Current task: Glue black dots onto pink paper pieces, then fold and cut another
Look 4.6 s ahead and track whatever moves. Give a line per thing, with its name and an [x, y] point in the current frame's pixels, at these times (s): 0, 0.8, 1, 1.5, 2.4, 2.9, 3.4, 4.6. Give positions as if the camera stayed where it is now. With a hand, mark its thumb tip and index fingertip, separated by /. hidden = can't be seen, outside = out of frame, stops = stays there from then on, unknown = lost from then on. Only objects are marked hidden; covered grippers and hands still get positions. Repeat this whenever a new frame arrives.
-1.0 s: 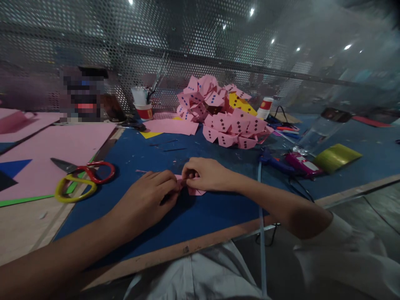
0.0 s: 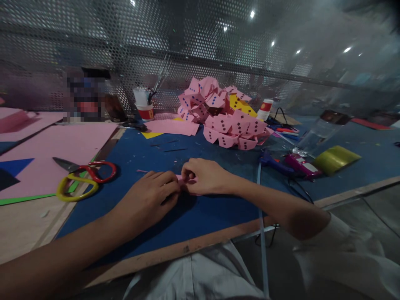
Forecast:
right hand: [185, 186]/[187, 180] [187, 186]/[186, 181] [189, 186]/[186, 181] [189, 184]/[187, 182] [189, 185]/[187, 181] [184, 190]/[186, 181] [184, 189]/[186, 181] [194, 177]/[186, 178]

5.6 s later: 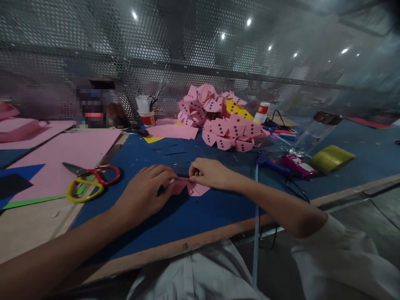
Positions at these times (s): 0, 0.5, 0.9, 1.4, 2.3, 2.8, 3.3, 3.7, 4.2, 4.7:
folded pink paper piece: [187, 184] [186, 185] [182, 174] [180, 152] [182, 172] [179, 166] [179, 160] [174, 165] [171, 163] [168, 160]
left hand: [174, 183]/[178, 181] [167, 180]/[174, 179] [165, 169]/[168, 169] [173, 168]/[169, 164] [166, 159]/[170, 165] [168, 161]/[165, 164] [155, 151]/[158, 159] [166, 161]/[164, 161] [162, 159]/[161, 158] [160, 156]/[156, 158]
right hand: [193, 178]/[192, 179] [191, 178]/[191, 179] [188, 169]/[190, 171] [188, 152]/[190, 155] [191, 161]/[180, 160] [186, 160]/[183, 154] [189, 162]/[184, 159] [187, 168]/[182, 166] [188, 165]/[189, 168] [189, 164]/[190, 167]

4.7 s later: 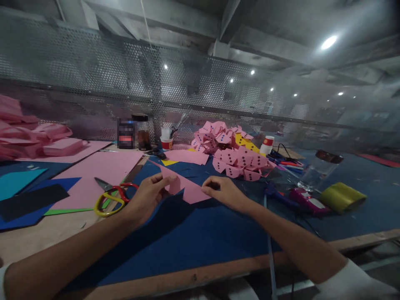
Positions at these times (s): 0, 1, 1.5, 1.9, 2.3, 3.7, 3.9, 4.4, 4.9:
folded pink paper piece: [185, 183] [186, 185] [187, 178] [180, 184] [178, 175] [187, 179] stops
left hand: [180, 180]/[176, 181] [186, 185]/[181, 185] [186, 187]/[186, 190] [192, 193]/[193, 196] [186, 184]/[182, 191] [194, 198]/[192, 190] [195, 199]/[191, 191] [196, 200]/[189, 197] [199, 204]/[192, 197]
right hand: [202, 189]/[203, 192] [202, 188]/[202, 190] [206, 181]/[206, 183] [199, 196]/[196, 194] [203, 193]/[195, 189] [197, 203]/[194, 200] [197, 203]/[194, 200] [194, 203]/[195, 198] [197, 200]/[194, 196]

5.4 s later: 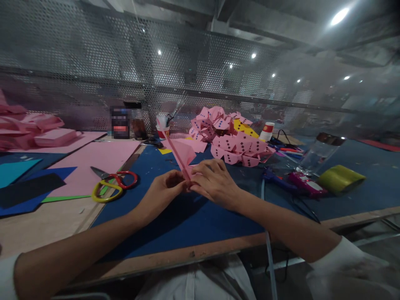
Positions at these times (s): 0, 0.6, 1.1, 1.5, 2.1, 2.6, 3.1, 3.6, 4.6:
right hand: [191, 186]/[193, 180] [191, 181]/[198, 164] [188, 182]/[192, 178] [188, 183]/[192, 183] [188, 184]/[190, 184] [188, 184]/[187, 186] stops

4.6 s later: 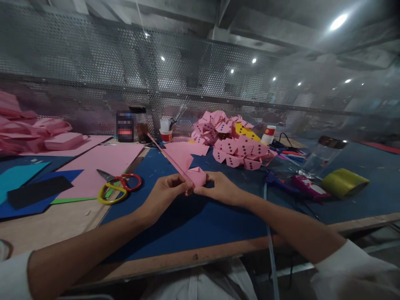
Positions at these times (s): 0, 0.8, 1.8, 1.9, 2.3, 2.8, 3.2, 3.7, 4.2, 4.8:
folded pink paper piece: [189, 170] [189, 168] [190, 168] [191, 167] [195, 165] [193, 167] [193, 168] [193, 170] [194, 171] [201, 192]
left hand: [196, 183]/[192, 190] [196, 182]/[191, 189] [193, 177]/[190, 187] [193, 176]/[191, 184] [196, 172]/[194, 179] [195, 171]/[193, 179] [193, 171]/[192, 177] [192, 170]/[191, 178] [193, 170]/[188, 180] [204, 187]/[200, 193]
right hand: [193, 190]/[190, 190] [193, 189]/[191, 191] [193, 191]/[193, 191] [193, 190]/[193, 190] [195, 188]/[193, 187] [195, 189]/[196, 189] [194, 191]/[194, 190] [193, 195]/[193, 192] [192, 199]/[197, 197] [201, 170]/[203, 174]

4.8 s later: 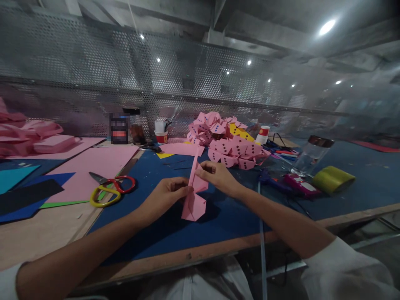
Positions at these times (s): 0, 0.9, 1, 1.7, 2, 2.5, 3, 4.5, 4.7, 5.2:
folded pink paper piece: [194, 193] [192, 203] [192, 203] [189, 207] [188, 207] [187, 208] [186, 208] [190, 207] stops
left hand: [197, 187]/[194, 193] [195, 185]/[192, 196] [195, 185]/[190, 197] [192, 184]/[186, 195] [191, 183]/[183, 194] [190, 184]/[184, 194] [190, 184]/[183, 193] [191, 184]/[189, 190] [190, 184]/[188, 189] [188, 178]/[189, 188]
right hand: [194, 171]/[197, 175] [190, 180]/[197, 182] [190, 178]/[196, 181] [189, 180]/[194, 184] [189, 180]/[193, 184] [189, 180]/[193, 183] [188, 182]/[192, 183] [193, 182]/[190, 183] [193, 183]/[189, 183] [197, 182]/[189, 183]

